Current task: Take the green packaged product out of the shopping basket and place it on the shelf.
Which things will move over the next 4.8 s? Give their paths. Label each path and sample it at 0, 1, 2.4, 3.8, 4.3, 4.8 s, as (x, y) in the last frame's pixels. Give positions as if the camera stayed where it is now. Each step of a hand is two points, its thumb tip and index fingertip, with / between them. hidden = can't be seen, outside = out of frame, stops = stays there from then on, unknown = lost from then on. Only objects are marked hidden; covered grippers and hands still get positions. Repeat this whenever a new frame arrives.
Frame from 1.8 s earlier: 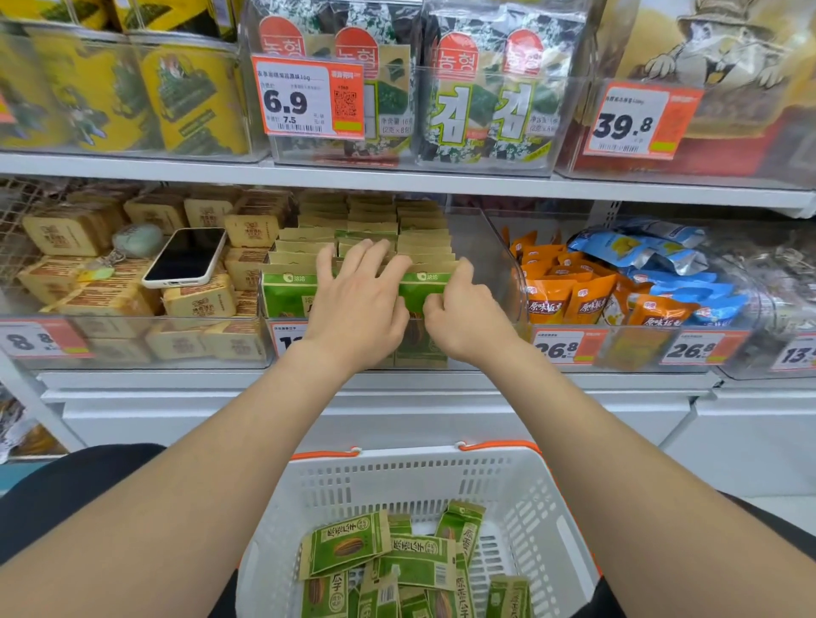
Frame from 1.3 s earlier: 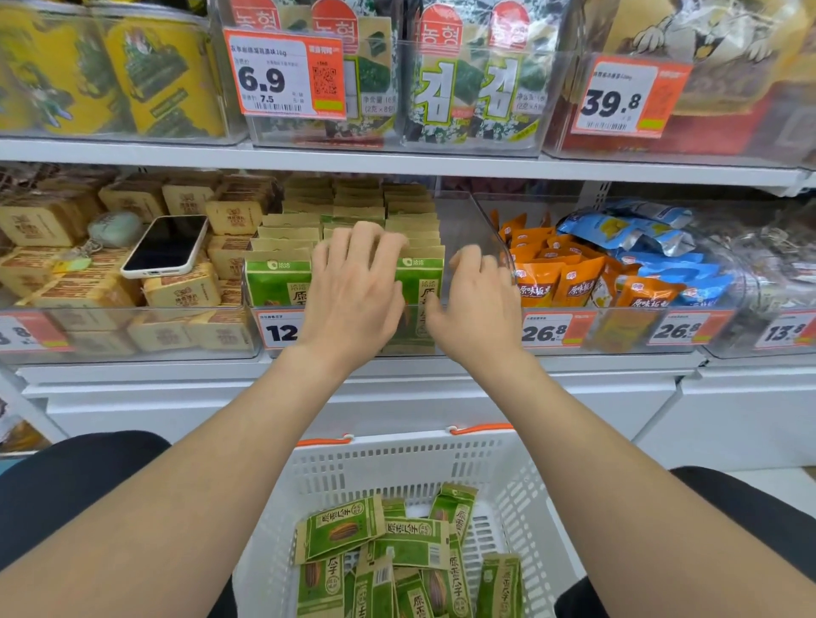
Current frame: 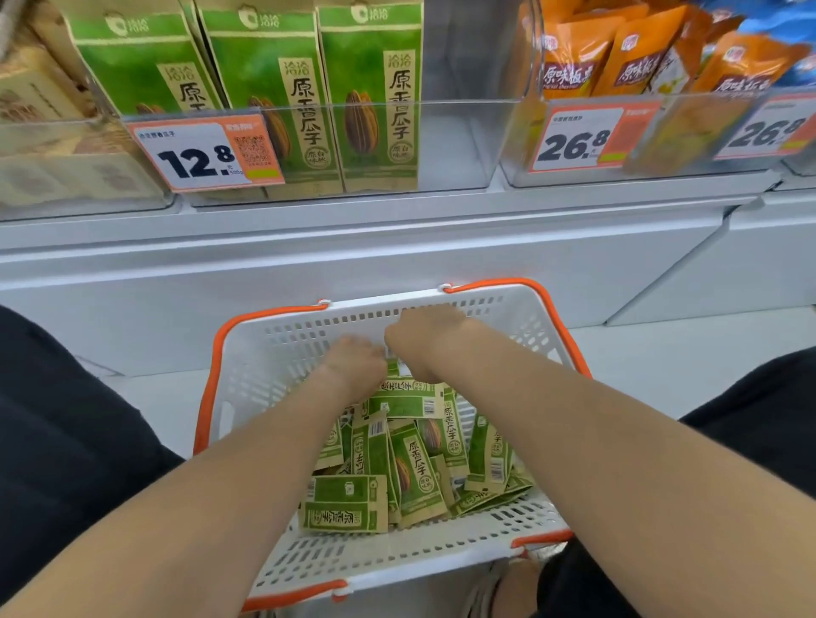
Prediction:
green sunflower seed packets: hidden (428, 286) (449, 49) hidden outside outside
left hand: (368, 380)/(370, 380) (421, 286)/(416, 267) (423, 66)/outside (425, 55)/outside (421, 58)/outside (407, 298)/(399, 296)
right hand: (423, 352)/(406, 345) (406, 306)/(430, 242) (493, 36)/outside outside (444, 16)/outside (445, 225)/(453, 227)

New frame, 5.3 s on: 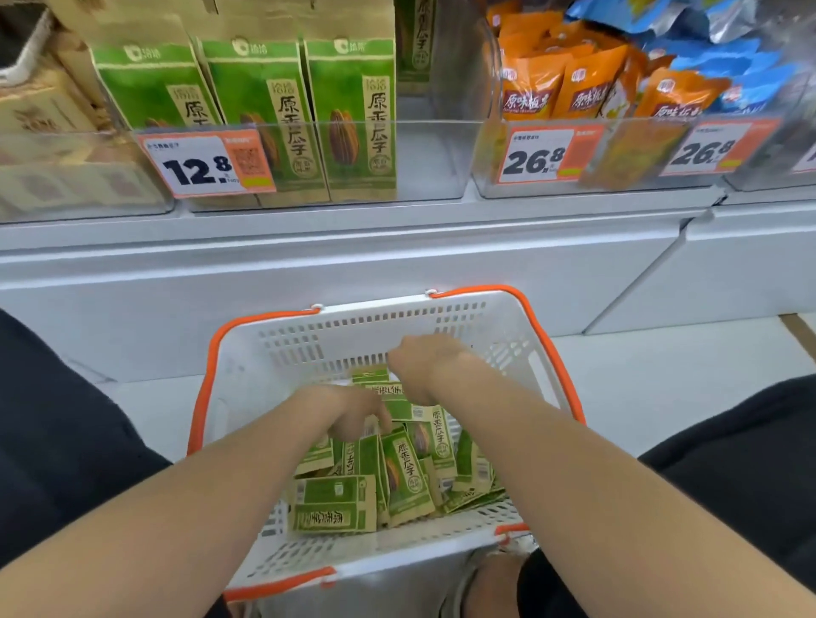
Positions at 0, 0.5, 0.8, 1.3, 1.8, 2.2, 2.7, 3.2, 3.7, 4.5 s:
green sunflower seed packets: (367, 459) (372, 455) (365, 362) (375, 329) (365, 233) outside (413, 16) hidden hidden (413, 18)
left hand: (343, 417)/(393, 425) (372, 434)/(378, 420) (364, 344)/(363, 353) (374, 290)/(394, 307) (343, 206)/(349, 248) (343, 83)/(339, 10) (377, 83)/(342, 30) (384, 84)/(336, 25) (385, 83)/(338, 27) (401, 201)/(374, 210)
right hand: (414, 374)/(401, 369) (418, 385)/(397, 376) (399, 405)/(395, 340) (382, 297)/(413, 313) (373, 248)/(392, 229) (443, 6)/outside (456, 49)/outside outside (426, 48)/(418, 25) (453, 150)/(443, 157)

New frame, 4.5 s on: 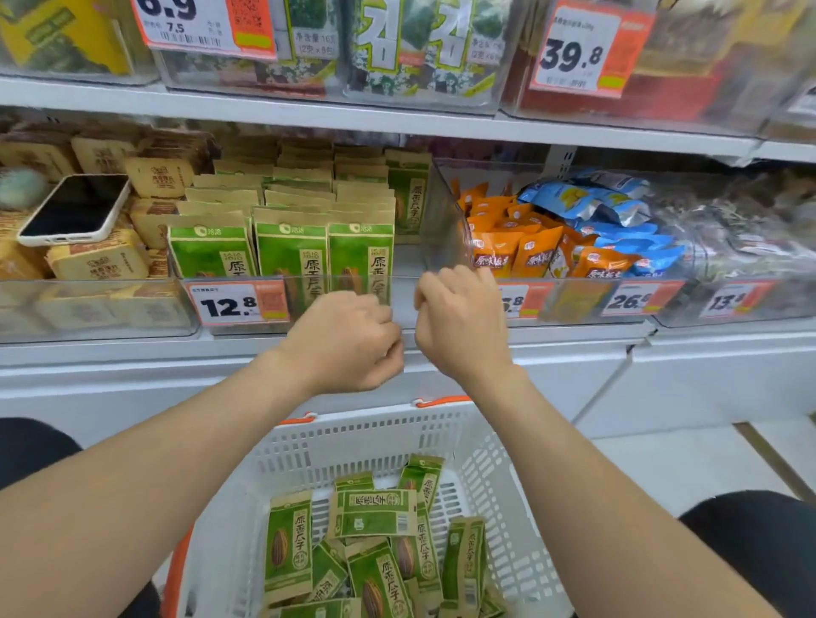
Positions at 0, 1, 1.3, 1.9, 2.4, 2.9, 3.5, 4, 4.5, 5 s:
green sunflower seed packets: (315, 610) outside (348, 571) (363, 470) (388, 435) (382, 407) (431, 191) (420, 223) (402, 188) (402, 182)
left hand: (395, 340)/(372, 345) outside/(338, 617) (363, 508)/(356, 519) (326, 439)/(332, 442) (356, 393)/(376, 422) (364, 350)/(349, 379) (377, 257)/(356, 198) (402, 252)/(356, 213) stops
right hand: (438, 303)/(430, 307) (403, 488)/(393, 491) (409, 479)/(390, 472) (367, 493)/(367, 438) (378, 445)/(367, 423) (368, 384)/(375, 366) (450, 174)/(447, 141) (423, 210)/(415, 183) (432, 207)/(412, 171) (434, 187)/(436, 154)

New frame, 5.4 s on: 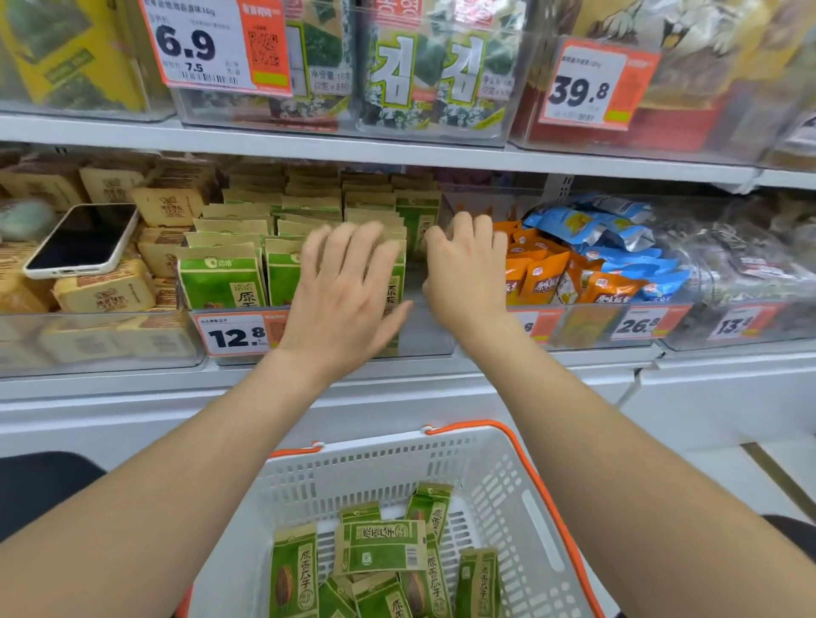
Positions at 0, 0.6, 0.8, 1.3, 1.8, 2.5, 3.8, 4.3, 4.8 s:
green sunflower seed packets: (380, 599) (380, 599) (380, 599) outside outside (392, 456) (447, 227) (423, 253) (414, 230)
left hand: (406, 297)/(386, 249) (366, 520)/(359, 534) (355, 596)/(376, 588) outside/(422, 609) (389, 616)/(398, 590) (372, 410)/(367, 418) (401, 280)/(394, 230) (405, 279)/(377, 235) (402, 276)/(375, 234)
right hand: (446, 272)/(443, 256) (434, 496)/(430, 487) (428, 516)/(417, 507) (431, 517)/(421, 519) (448, 521)/(440, 527) (392, 447)/(392, 430) (455, 233)/(458, 176) (445, 252)/(422, 219) (441, 239)/(420, 200)

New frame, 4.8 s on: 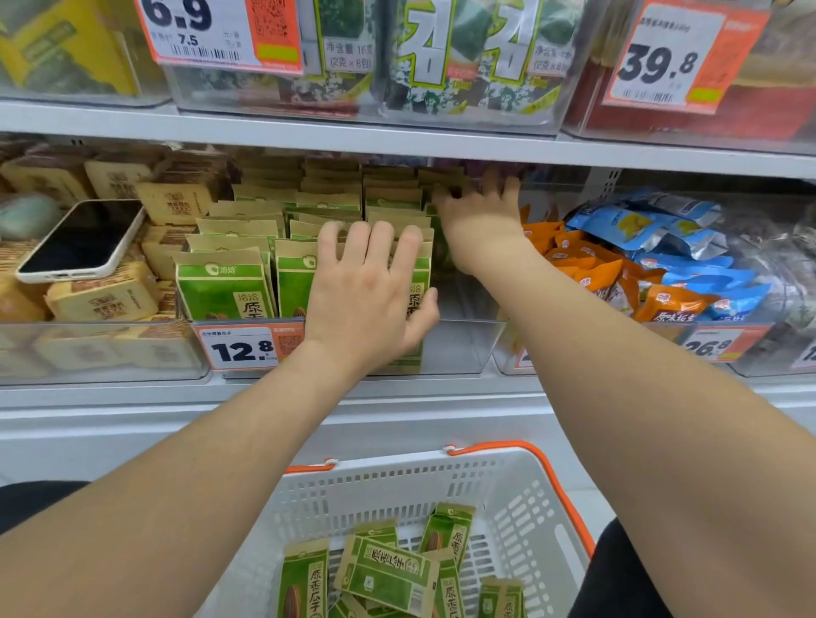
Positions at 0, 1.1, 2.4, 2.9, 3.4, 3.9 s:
green sunflower seed packets: (388, 576) (388, 576) (412, 612) (423, 564) (437, 467) (449, 403)
left hand: (428, 286)/(398, 236) (417, 311)/(420, 289) (370, 614)/(408, 550) (443, 559)/(433, 541) (397, 428)/(418, 474) (419, 380)/(418, 412)
right hand: (472, 241)/(449, 196) (476, 279)/(469, 253) (460, 544)/(455, 535) (485, 547)/(456, 517) (453, 479)/(454, 443) (457, 413)/(469, 344)

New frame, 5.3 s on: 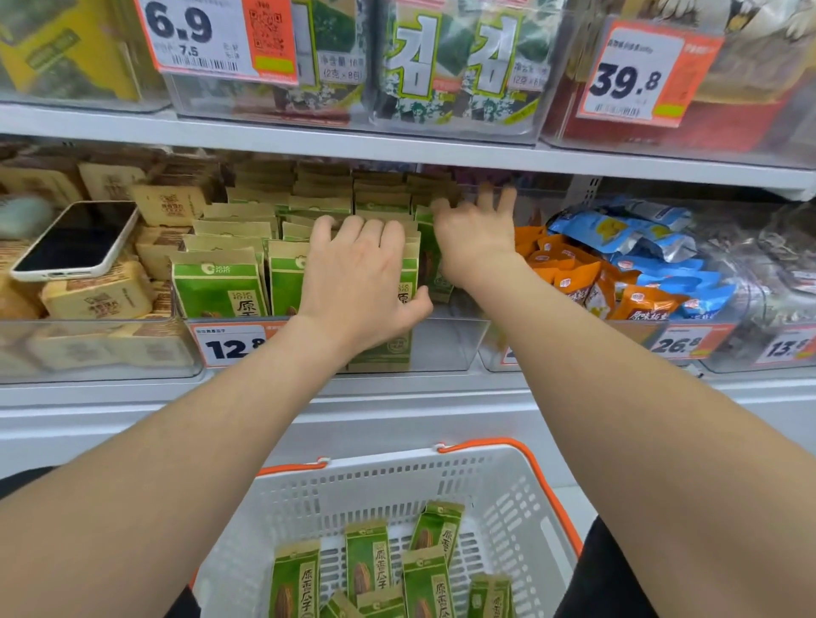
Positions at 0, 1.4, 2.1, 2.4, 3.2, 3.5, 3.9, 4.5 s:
green sunflower seed packets: outside outside outside outside (444, 507) (463, 403) (507, 297) (480, 242)
left hand: (425, 286)/(383, 252) (442, 410)/(413, 408) outside outside (402, 416)/(415, 430) (424, 357)/(413, 366) (451, 257)/(438, 236) (433, 280)/(395, 248)
right hand: (458, 263)/(447, 211) (463, 349)/(465, 334) (462, 545)/(447, 541) (458, 546)/(446, 545) (440, 481)/(445, 455) (451, 371)/(481, 339) (477, 288)/(505, 266) (475, 264)/(479, 185)

